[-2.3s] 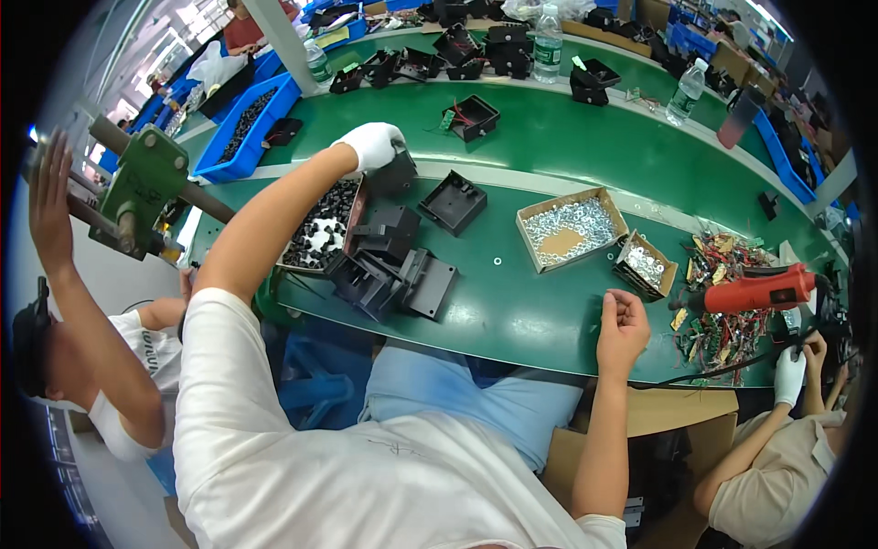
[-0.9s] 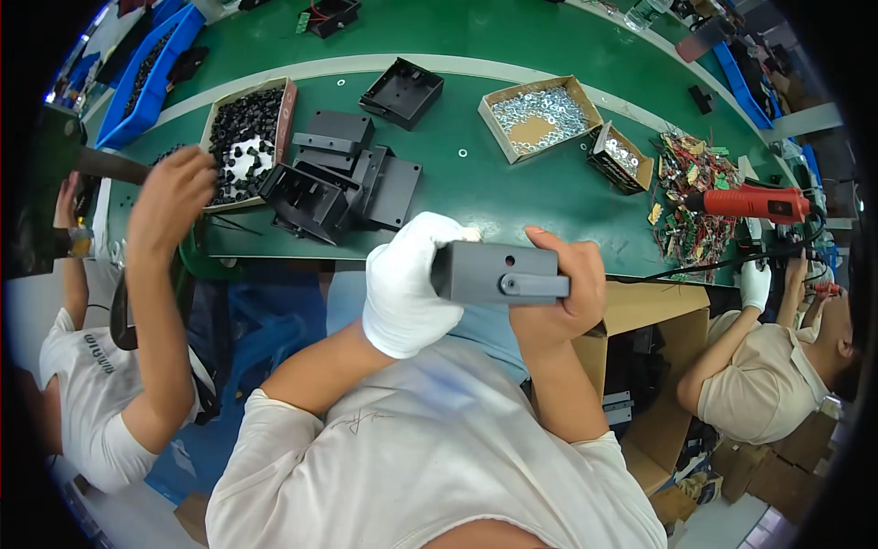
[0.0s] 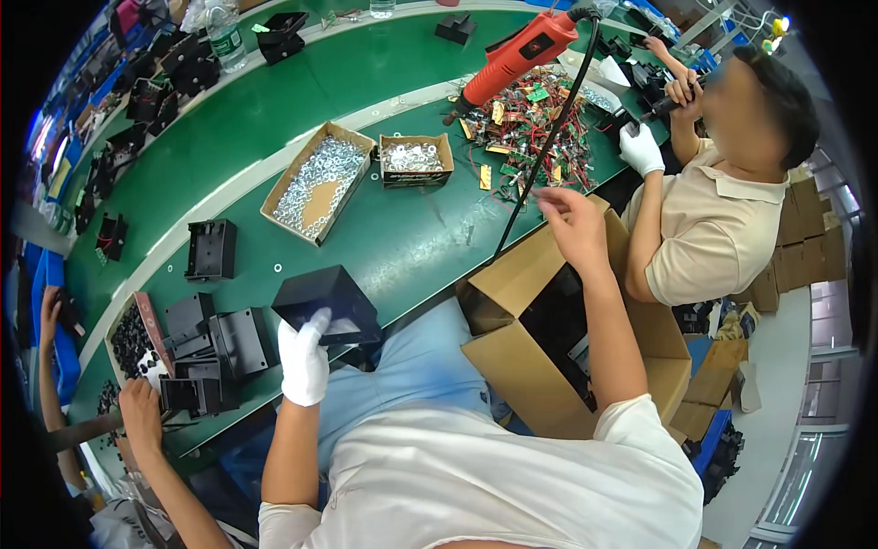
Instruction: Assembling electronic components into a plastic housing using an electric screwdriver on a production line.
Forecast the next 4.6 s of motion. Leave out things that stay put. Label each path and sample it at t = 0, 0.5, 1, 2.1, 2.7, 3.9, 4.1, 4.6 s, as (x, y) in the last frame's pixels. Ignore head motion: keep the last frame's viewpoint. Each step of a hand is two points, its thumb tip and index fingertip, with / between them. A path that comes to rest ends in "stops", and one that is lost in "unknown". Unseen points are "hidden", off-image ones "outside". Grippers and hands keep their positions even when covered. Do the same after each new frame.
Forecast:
black plastic housing: (327, 305) (338, 313) (365, 311) (373, 392) (411, 368) (365, 317) (369, 314) (340, 314)
small circuit board with wires and potentiometer: hidden (509, 194) (542, 274) (436, 293) (430, 303) hidden hidden (395, 312)
left hand: (321, 315)/(318, 293) (331, 322)/(328, 297) (348, 322)/(334, 284) (348, 359)/(368, 340) (381, 362)/(398, 335) (339, 322)/(343, 292) (342, 316)/(347, 288) (313, 306)/(304, 281)
right hand: (541, 206)/(543, 198) (516, 196)/(506, 180) (567, 260)/(569, 251) (450, 268)/(457, 253) (440, 282)/(428, 273) (387, 344)/(372, 344) (390, 340)/(377, 335) (394, 368)/(389, 366)

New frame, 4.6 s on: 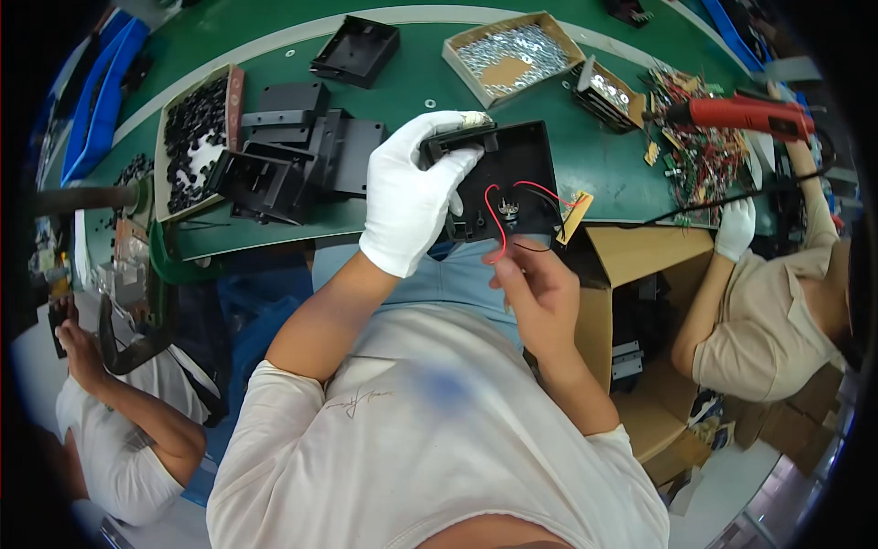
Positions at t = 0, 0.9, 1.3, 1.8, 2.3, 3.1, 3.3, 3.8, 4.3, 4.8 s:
black plastic housing: (497, 183) (507, 188) (490, 179) (468, 157) (472, 152) (477, 153) (476, 151) (482, 150) (477, 149) (472, 146)
small circuit board with wires and potentiometer: (551, 214) (539, 216) (533, 186) (466, 105) (470, 97) (477, 96) (479, 95) (487, 95) (473, 93) (470, 90)
small metal washer: hidden hidden hidden hidden hidden hidden (523, 175) (511, 156) (495, 151) (493, 147)
left hand: (472, 157)/(477, 129) (493, 250)/(500, 209) (491, 234)/(503, 200) (464, 185)/(473, 179) (468, 174)/(477, 165) (478, 175)/(486, 166) (480, 177)/(487, 167) (486, 172)/(494, 166) (476, 170)/(485, 160) (476, 166)/(486, 160)
right hand: (505, 268)/(501, 263) (523, 244)/(516, 249) (521, 238)/(518, 243) (604, 93)/(606, 93) (618, 96)/(616, 93) (627, 101)/(633, 88) (534, 173)/(543, 148) (528, 156)/(535, 141) (507, 67)/(512, 62) (513, 156)/(522, 136)

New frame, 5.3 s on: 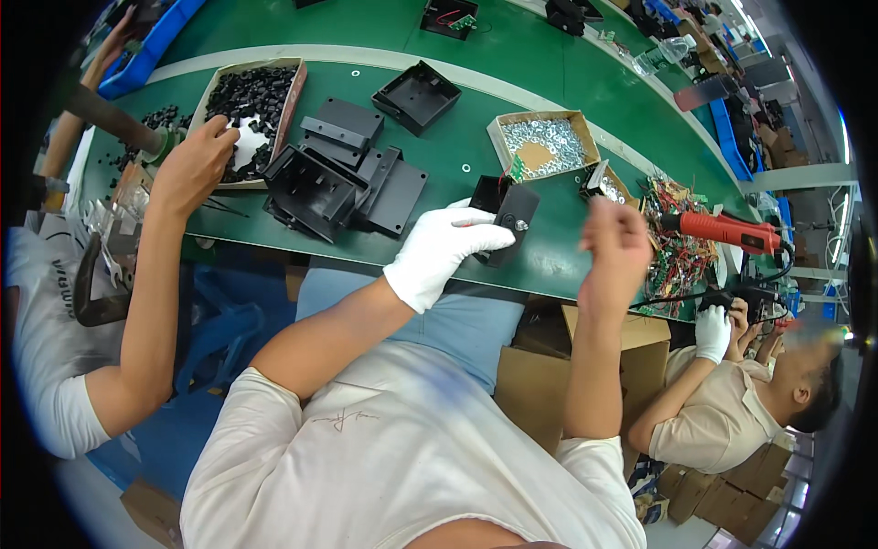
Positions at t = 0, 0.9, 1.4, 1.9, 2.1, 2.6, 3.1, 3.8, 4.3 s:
black plastic housing: (503, 218) (507, 220) (510, 218) (510, 216) (512, 219) (513, 218) (533, 202) (575, 67) (447, 7)
small circuit board with wires and potentiometer: (516, 169) (522, 172) (528, 179) (506, 176) (513, 178) (527, 173) (545, 167) (579, 97) (466, 16)
red electric screwdriver: (723, 229) (692, 334) (671, 286) (662, 286) (661, 299) (722, 308) (754, 230) stops
left hand: (501, 238)/(507, 233) (506, 238)/(513, 234) (511, 236)/(516, 243) (508, 235)/(510, 245) (508, 237)/(509, 243) (492, 220)/(502, 222) (520, 264)/(521, 220) (513, 106)/(513, 75) (444, 27)/(426, 9)
right hand: (596, 203)/(601, 211) (700, 354)/(735, 298) (653, 301)/(669, 252) (676, 311)/(643, 263) (671, 320)/(645, 271) (747, 313)/(755, 241) (648, 293)/(672, 289) (528, 239)/(522, 242) (516, 237)/(516, 248)

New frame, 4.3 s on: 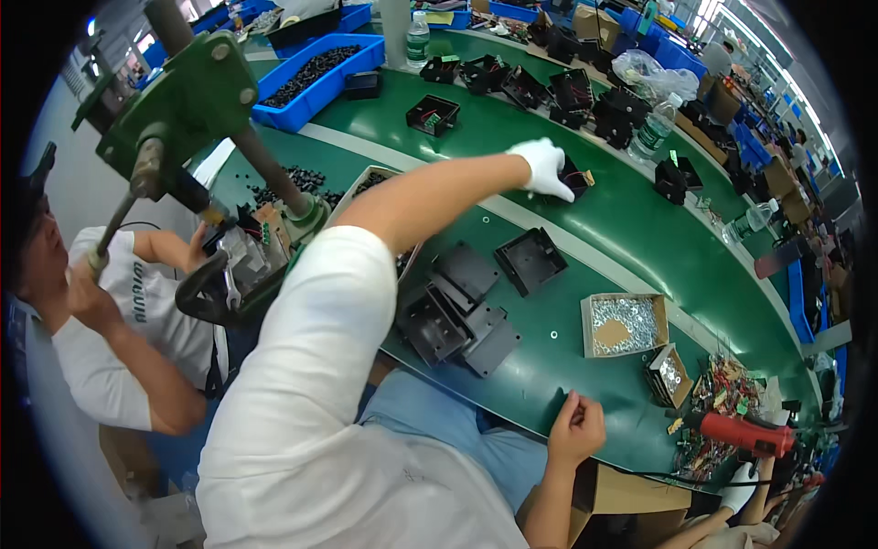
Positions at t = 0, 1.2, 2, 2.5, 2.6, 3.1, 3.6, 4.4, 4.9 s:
black plastic housing: (571, 180) (524, 173) stops
black plastic housing: (362, 85) (571, 131) (576, 429) (585, 421) (581, 414) (560, 403) (554, 415) (555, 419) (571, 419)
small circuit board with wires and potentiometer: hidden hidden hidden hidden hidden hidden hidden (715, 474) (648, 489)
left hand: (565, 187)/(554, 163) (546, 126)/(556, 125) (542, 426)/(572, 413) (561, 441)/(575, 383) (570, 446)/(583, 371) (560, 396)/(579, 366) (552, 412)/(576, 381) (554, 412)/(580, 382) (566, 400)/(584, 385)
right hand: (576, 398)/(573, 406) (572, 389)/(588, 381) (577, 431)/(595, 415) (582, 429)/(601, 422) (570, 436)/(599, 420) (677, 456)/(680, 456) (687, 447)/(688, 446) (719, 471)/(728, 462) (625, 478)/(638, 469)

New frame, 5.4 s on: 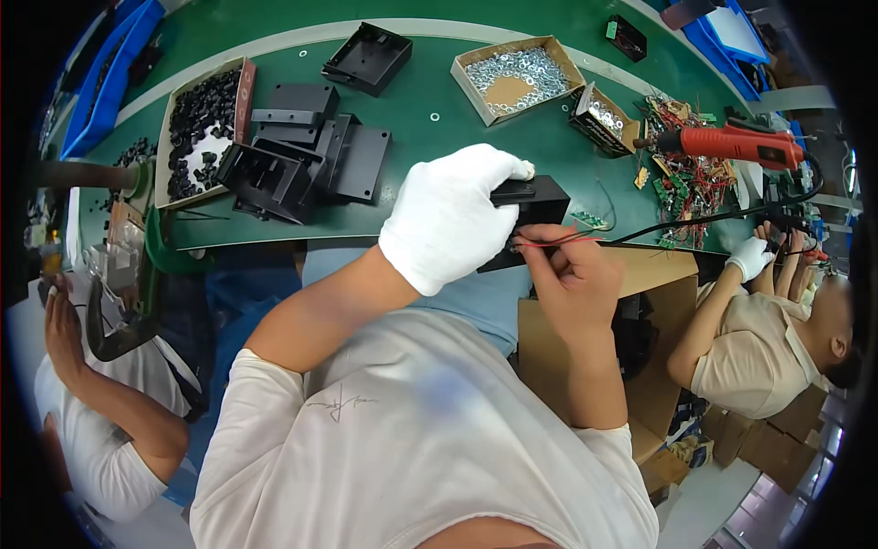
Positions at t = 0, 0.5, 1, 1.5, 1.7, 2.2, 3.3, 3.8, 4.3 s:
black plastic housing: (525, 217) (499, 205) (491, 196) (497, 196) (505, 197) (494, 194) (474, 170) stops
small circuit board with wires and potentiometer: (579, 226) (527, 181) (516, 160) (514, 149) (509, 140) (503, 145) (447, 128) stops
small metal washer: hidden hidden hidden hidden hidden hidden hidden (530, 191) (500, 189)
left hand: (495, 198)/(516, 173) (485, 187)/(500, 165) (473, 166)/(488, 147) (479, 164)/(491, 138) (478, 165)/(494, 131) (482, 243)/(493, 210) (482, 207)/(480, 202) (478, 189)/(484, 195) (484, 197)/(487, 201)
right hand: (532, 246)/(534, 245) (506, 229)/(523, 239) (534, 222)/(534, 228) (505, 246)/(490, 252) (515, 249)/(498, 254) (510, 248)/(496, 256) (611, 117)/(611, 115) (541, 184)/(536, 163) (524, 181)/(531, 172)

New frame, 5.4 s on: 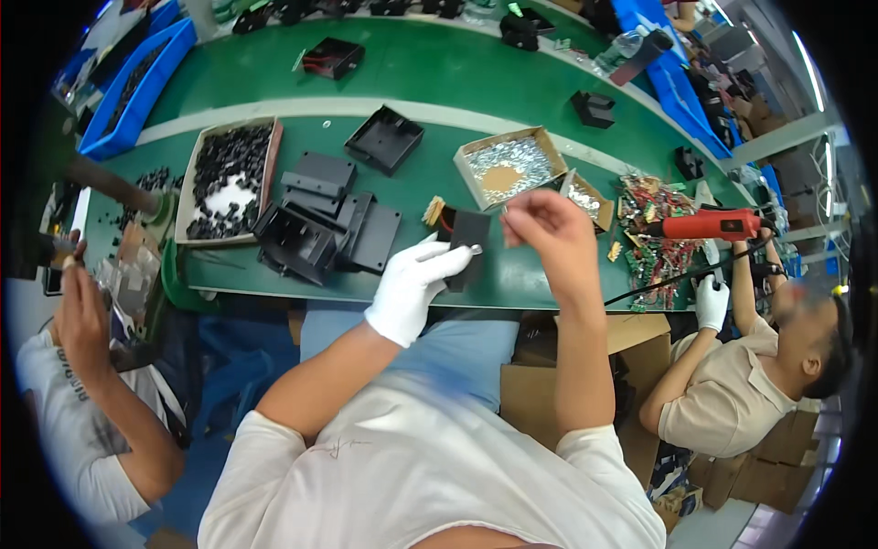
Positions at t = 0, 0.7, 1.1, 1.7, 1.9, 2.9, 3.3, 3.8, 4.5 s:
red electric screwdriver: (705, 225) (705, 225) (705, 220) (657, 300) (617, 291) (607, 306) (696, 309) (705, 225) (705, 225)
black plastic housing: (462, 244) (462, 250) (464, 249) (470, 245) (470, 246) (478, 242) (487, 244) (557, 192) (437, 72)
small circuit board with wires and potentiometer: (435, 211) (442, 212) (439, 214) (436, 212) (434, 213) (446, 212) (466, 200) (559, 149) (452, 50)
small metal nut: (505, 209) (475, 255) (478, 254) (485, 252) (488, 251) hidden hidden hidden hidden
left hand: (455, 258)/(468, 257) (462, 263)/(473, 260) (459, 256)/(470, 254) (468, 255)/(479, 260) (476, 254)/(483, 263) (480, 257)/(488, 263) (486, 278)/(472, 252) (530, 216)/(532, 190) (429, 43)/(416, 45)
right hand: (509, 209)/(509, 201) (616, 224)/(624, 224) (679, 205)/(674, 172) (726, 350)/(725, 284) (682, 327)/(681, 268) (617, 328)/(592, 286) (729, 316)/(730, 233) (608, 256)/(611, 245) (589, 259)/(590, 252)

